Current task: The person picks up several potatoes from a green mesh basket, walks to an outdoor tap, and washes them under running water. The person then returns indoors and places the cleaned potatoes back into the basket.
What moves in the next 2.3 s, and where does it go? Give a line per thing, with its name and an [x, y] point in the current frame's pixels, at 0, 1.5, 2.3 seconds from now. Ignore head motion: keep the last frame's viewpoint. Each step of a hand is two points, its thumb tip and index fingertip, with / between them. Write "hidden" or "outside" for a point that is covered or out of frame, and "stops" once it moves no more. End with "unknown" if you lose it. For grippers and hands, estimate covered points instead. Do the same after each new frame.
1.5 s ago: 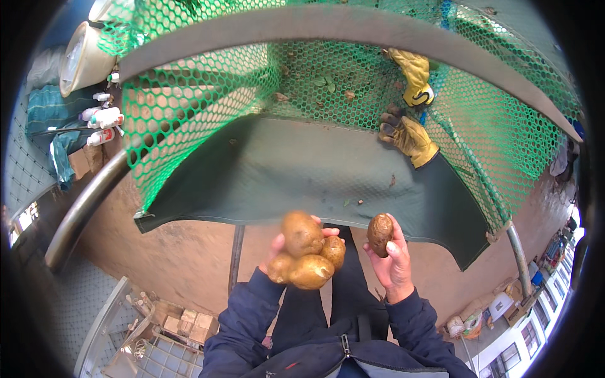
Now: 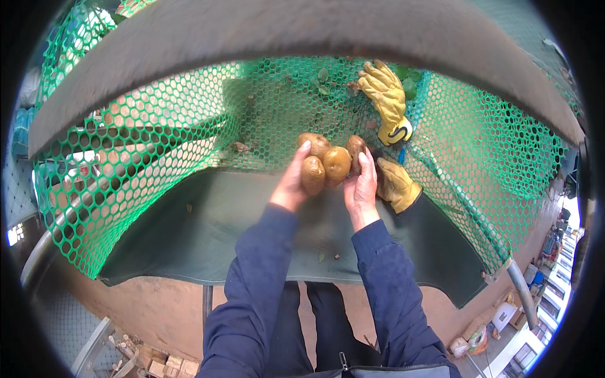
bunch of yellow-brown potatoes: [321, 163] hidden [299, 167]
single brown potato: [356, 152] hidden [333, 174]
left hand: [307, 141]/[326, 144] [291, 179]/[275, 173] [207, 325]/[213, 307]
right hand: [362, 154]/[361, 142] [319, 147]/[329, 127] [389, 326]/[377, 321]

